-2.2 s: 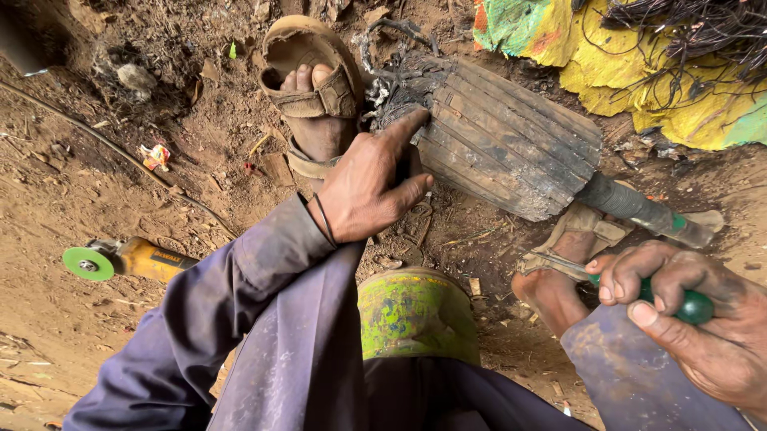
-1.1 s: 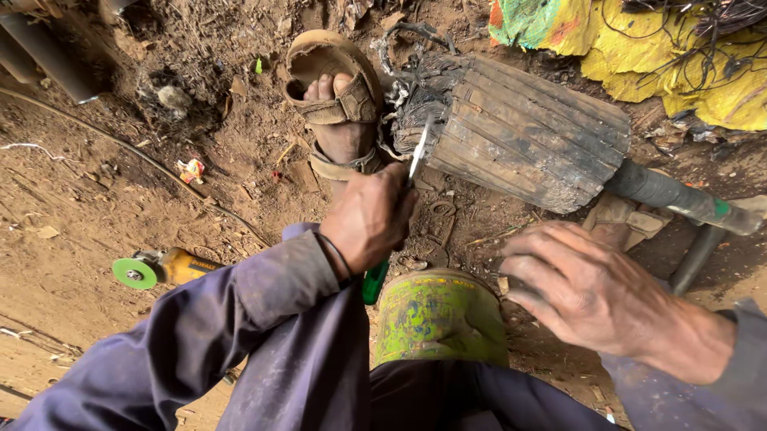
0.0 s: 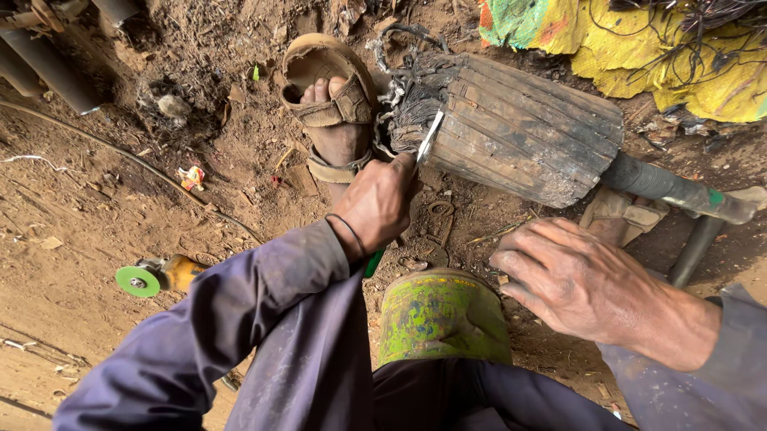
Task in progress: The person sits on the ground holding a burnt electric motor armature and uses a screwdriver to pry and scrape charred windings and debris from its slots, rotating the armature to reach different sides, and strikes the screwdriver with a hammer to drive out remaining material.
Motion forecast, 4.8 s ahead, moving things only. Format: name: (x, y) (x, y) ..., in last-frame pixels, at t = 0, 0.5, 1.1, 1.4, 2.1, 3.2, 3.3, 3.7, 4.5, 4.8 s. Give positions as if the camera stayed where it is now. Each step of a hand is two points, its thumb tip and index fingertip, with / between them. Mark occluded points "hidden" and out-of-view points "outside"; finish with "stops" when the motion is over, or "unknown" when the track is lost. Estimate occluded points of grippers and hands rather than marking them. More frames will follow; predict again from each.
green-handled screwdriver: (399, 201) (507, 203) (596, 201) (601, 199) (609, 196) (561, 272) (561, 294) (514, 257) (620, 194) (611, 197)
metal hammer with cylindrical head: (703, 235) (703, 235) (703, 235) (703, 235) (703, 235) (703, 235) (703, 235) (703, 235) outside outside
left hand: (412, 188)/(408, 178) (524, 194)/(512, 191) (457, 202)/(445, 192) (453, 202)/(441, 194) (455, 185)/(443, 179) (541, 294)/(616, 225) (547, 309)/(618, 240) (497, 273)/(549, 234) (670, 219)/(657, 193) (661, 217)/(649, 202)
right hand: (508, 293)/(502, 261) (507, 271)/(512, 217) (619, 227)/(602, 191) (622, 221)/(604, 189) (627, 235)/(607, 190) (603, 340)/(613, 279) (667, 361)/(691, 307) (675, 218)/(723, 222) outside outside

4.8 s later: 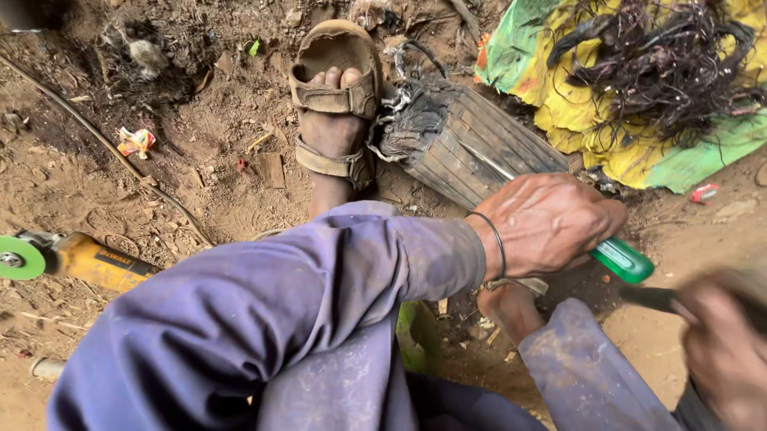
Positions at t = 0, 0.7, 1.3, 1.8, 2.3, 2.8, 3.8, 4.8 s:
green-handled screwdriver: (561, 220) (546, 219) (531, 223) (568, 154) (566, 226) (559, 210) (534, 179) (548, 210)
metal hammer with cylindrical head: (719, 309) (704, 317) (663, 301) (700, 327) (702, 311) (702, 307) (697, 249) (709, 337)
left hand: (596, 240)/(588, 227) (577, 241)/(572, 230) (573, 244)/(565, 234) (589, 169)/(604, 147) (577, 266)/(605, 245) (584, 243)/(604, 221) (576, 189)/(594, 166) (564, 234)/(584, 219)
right hand: (693, 302)/(706, 300) (681, 321)/(684, 325) (636, 300)/(655, 298) (656, 294)/(662, 305) (659, 291)/(647, 308) (656, 288)/(646, 302) (680, 267)/(681, 291) (701, 315)/(683, 332)

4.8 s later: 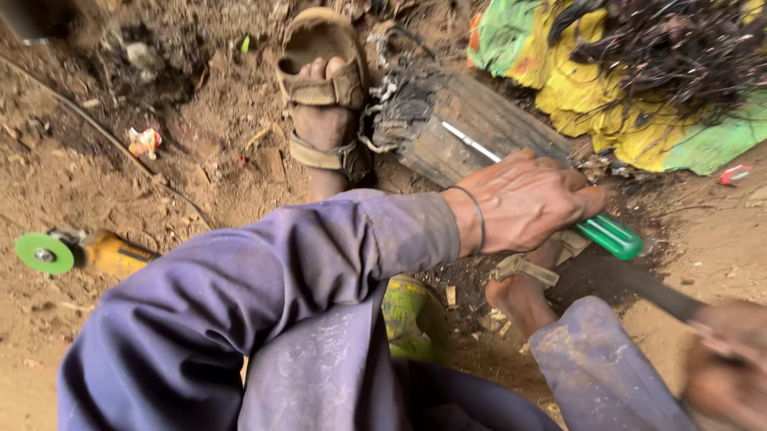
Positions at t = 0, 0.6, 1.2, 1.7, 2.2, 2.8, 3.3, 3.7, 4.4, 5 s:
green-handled screwdriver: (546, 195) (542, 204) (543, 189) (529, 190) (561, 208) (581, 182) (558, 190) (544, 75) (556, 131) (553, 190)
metal hammer with cylindrical head: (725, 329) (730, 305) (714, 297) (692, 308) (737, 295) (731, 303) (743, 312) (715, 310) (728, 192) (702, 319)
left hand: (563, 220)/(585, 204) (560, 231)/(576, 212) (563, 211)/(575, 197) (543, 213)/(562, 200) (583, 238)/(597, 219) (605, 195)/(612, 180) (588, 208)/(611, 180) (618, 99)/(628, 29) (617, 165)/(600, 134) (572, 196)/(577, 181)
right hand: (718, 306)/(699, 323) (713, 299)/(690, 317) (664, 279)/(669, 293) (638, 280)/(648, 269) (709, 287)/(687, 302) (706, 286)/(701, 298) outside/(752, 316) (738, 280)/(722, 310) (714, 230)/(700, 257) (707, 264)/(700, 283)

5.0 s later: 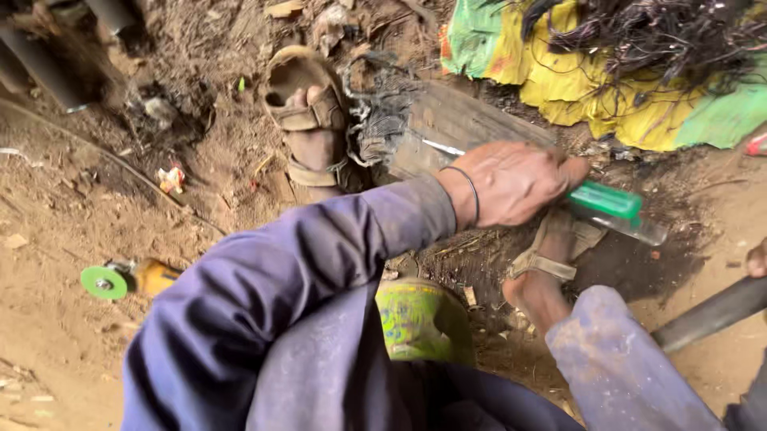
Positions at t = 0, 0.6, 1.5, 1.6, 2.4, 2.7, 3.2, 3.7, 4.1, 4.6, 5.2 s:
green-handled screwdriver: (537, 183) (396, 82) (322, 43) (310, 37) (348, 58) (326, 56) (332, 59) (443, 141) (548, 241) (560, 225) (549, 223)
metal hammer with cylindrical head: (737, 302) (699, 295) (696, 299) (695, 292) (696, 266) (697, 274) (691, 275) (693, 278) (707, 303) (735, 346) (718, 305)
left hand: (557, 187)/(559, 171) (422, 73)/(422, 80) outside (301, 20)/(310, 39) (348, 31)/(358, 59) (329, 24)/(346, 49) (359, 46)/(363, 54) (462, 167)/(464, 138) (555, 267)/(572, 249) (569, 247)/(592, 224) (561, 247)/(577, 225)
right hand: (738, 242)/(732, 263) (713, 246)/(708, 271) (712, 241)/(705, 255) (713, 239)/(705, 252) (695, 231)/(693, 243) (698, 234)/(702, 245) (696, 237)/(697, 248) (703, 242)/(700, 261) (729, 262)/(717, 288) (733, 277)/(723, 297) (716, 309)/(709, 310)

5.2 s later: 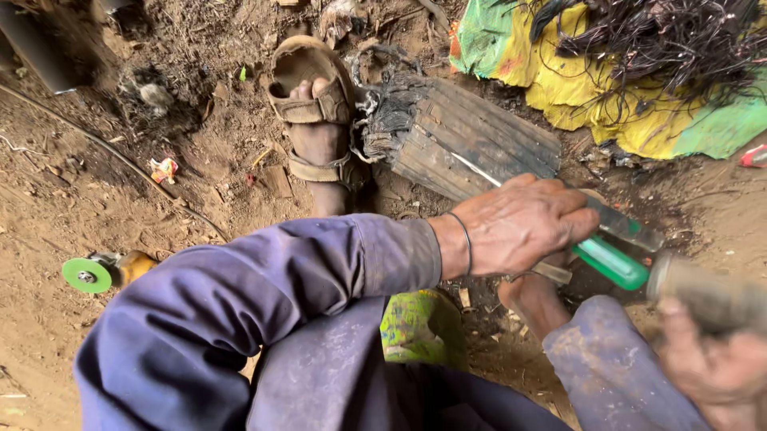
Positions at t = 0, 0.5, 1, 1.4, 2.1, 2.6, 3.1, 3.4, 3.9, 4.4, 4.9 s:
green-handled screwdriver: (551, 225) (542, 228) (424, 146) (452, 160) (418, 143) (411, 139) (416, 138) (452, 150) (467, 137) (478, 133) (418, 112)
metal hammer with cylindrical head: (713, 311) (715, 310) (683, 292) (675, 288) (661, 279) (652, 276) (650, 273) (647, 272) (610, 245) (635, 219) (574, 140)
left hand: (563, 250)/(579, 228) (545, 255)/(554, 235) (443, 154)/(429, 156) (466, 187)/(445, 187) (435, 153)/(423, 163) (431, 153)/(422, 154) (436, 146)/(427, 149) (482, 169)/(461, 171) (501, 160)/(469, 159) (513, 164)/(515, 129) (444, 125)/(447, 91)
right hand: (712, 315)/(703, 316) (681, 295)/(674, 296) (640, 286)/(639, 288) (628, 281)/(631, 279) (621, 282)/(621, 292) (610, 281)/(620, 275) (610, 280)/(622, 279) (609, 282)/(622, 267) (598, 265)/(615, 238) (672, 243)/(610, 201) (591, 144)/(561, 125)

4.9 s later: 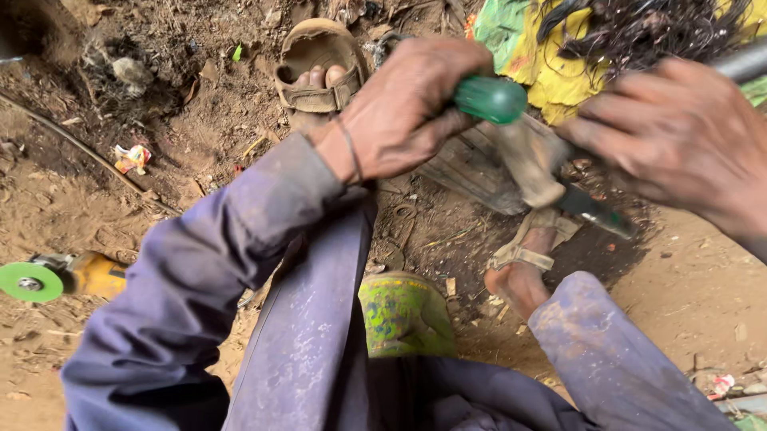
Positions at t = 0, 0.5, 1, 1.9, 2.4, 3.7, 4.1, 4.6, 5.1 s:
green-handled screwdriver: (458, 105) (543, 261) (538, 237) (528, 223) (523, 218) (547, 198) (511, 183) (529, 229) (506, 180)
metal hammer with cylindrical head: (581, 138) (708, 255) (684, 264) (683, 341) (640, 310) (671, 299) (613, 252) (675, 274) (677, 278)
left hand: (482, 120)/(492, 85) (551, 299)/(567, 289) (552, 265)/(568, 248) (535, 248)/(553, 236) (533, 240)/(553, 234) (571, 201)/(565, 190) (527, 198)/(541, 191) (543, 251)/(547, 238) (507, 201)/(539, 178)
right hand: (596, 142)/(570, 123) (678, 256)/(675, 257) (653, 265)/(662, 253) (612, 333)/(628, 305) (582, 295)/(598, 277) (631, 281)/(631, 279) (590, 258)/(599, 250) (649, 266)/(642, 278) (638, 262)/(636, 276)

